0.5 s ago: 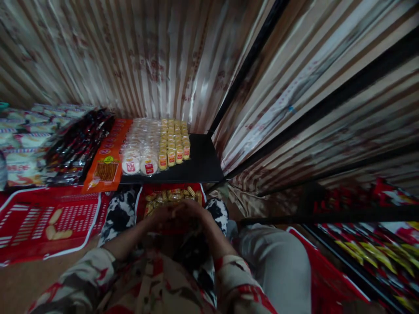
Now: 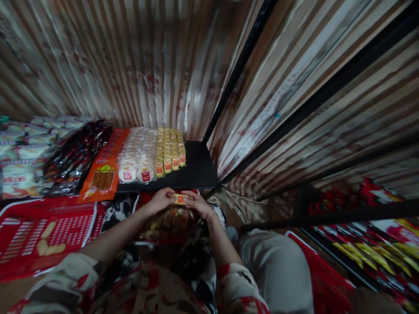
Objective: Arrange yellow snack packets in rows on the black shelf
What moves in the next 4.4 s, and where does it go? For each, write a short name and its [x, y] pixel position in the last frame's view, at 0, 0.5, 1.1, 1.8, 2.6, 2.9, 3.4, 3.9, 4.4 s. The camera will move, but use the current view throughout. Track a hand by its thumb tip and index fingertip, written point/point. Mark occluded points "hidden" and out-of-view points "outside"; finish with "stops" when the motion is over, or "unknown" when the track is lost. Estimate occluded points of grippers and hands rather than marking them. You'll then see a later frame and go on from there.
yellow snack packet: [180, 200] [184, 182] [186, 163] stops
left hand: [176, 199]/[176, 195] [182, 189]/[181, 185] [183, 179]/[187, 172] [181, 179]/[186, 171] unknown
right hand: [184, 199]/[182, 193] [186, 182]/[188, 177] [186, 164]/[188, 159] [186, 166]/[186, 161] [158, 220]/[154, 220] [158, 220]/[154, 216] [162, 213]/[161, 205] [159, 225]/[158, 216] [158, 231]/[155, 222]

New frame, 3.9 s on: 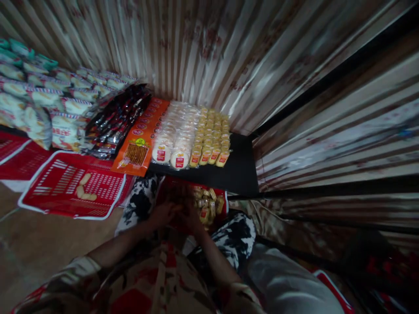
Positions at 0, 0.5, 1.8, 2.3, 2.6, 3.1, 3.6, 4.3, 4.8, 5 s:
yellow snack packet: hidden hidden [172, 215] [177, 206] [174, 206] [176, 204] [193, 202] [201, 206] [218, 182] [222, 180]
left hand: [174, 212]/[177, 208] [173, 219]/[178, 211] [169, 219]/[170, 214] [173, 208]/[175, 200] [170, 207]/[171, 201] [173, 205]/[173, 195] [188, 202]/[189, 195] [197, 201]/[197, 194] [211, 181]/[211, 176] [215, 180]/[213, 174]
right hand: [180, 213]/[180, 203] [178, 219]/[176, 209] [172, 217]/[171, 210] [180, 214]/[184, 209] [177, 213]/[183, 211] [179, 211]/[179, 204] [196, 209]/[194, 201] [205, 212]/[201, 205] [225, 187]/[224, 177] [230, 182]/[228, 173]

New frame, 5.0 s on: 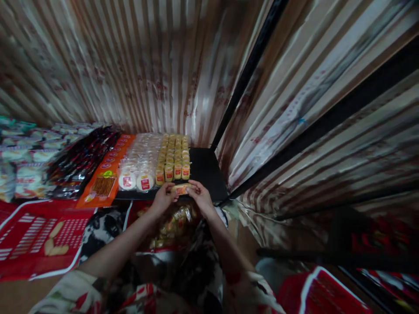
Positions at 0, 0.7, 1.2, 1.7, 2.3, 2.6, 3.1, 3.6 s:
yellow snack packet: [182, 189] [182, 203] [179, 222] [185, 219] [186, 213] [196, 212] [202, 200] [207, 198]
left hand: [176, 191]/[175, 186] [180, 208]/[176, 206] [178, 227]/[173, 224] [185, 223]/[179, 221] [184, 220]/[180, 218] [195, 219]/[189, 216] [202, 207]/[197, 205] [205, 204]/[201, 201]
right hand: [186, 189]/[188, 182] [184, 203]/[187, 192] [182, 220]/[186, 208] [186, 217]/[189, 207] [186, 213]/[188, 200] [197, 212]/[197, 200] [204, 200]/[203, 193] [208, 198]/[208, 190]

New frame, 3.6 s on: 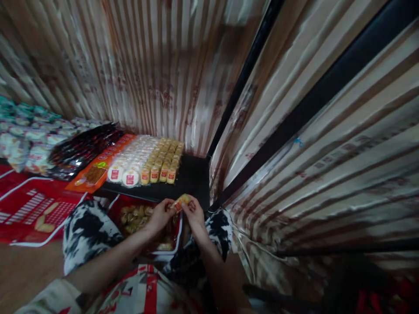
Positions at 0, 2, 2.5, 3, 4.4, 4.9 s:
yellow snack packet: [181, 202] [190, 149] [188, 149] stops
left hand: [178, 208]/[175, 205] [198, 151]/[200, 149] unknown

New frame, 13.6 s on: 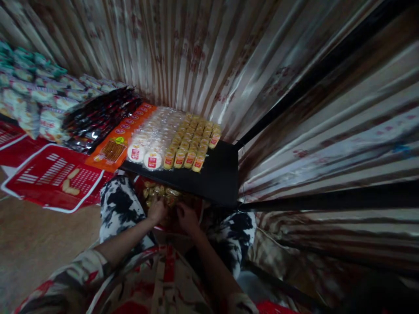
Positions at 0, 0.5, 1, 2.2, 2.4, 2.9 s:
yellow snack packet: hidden hidden [172, 208] [186, 222] [190, 213] [211, 182]

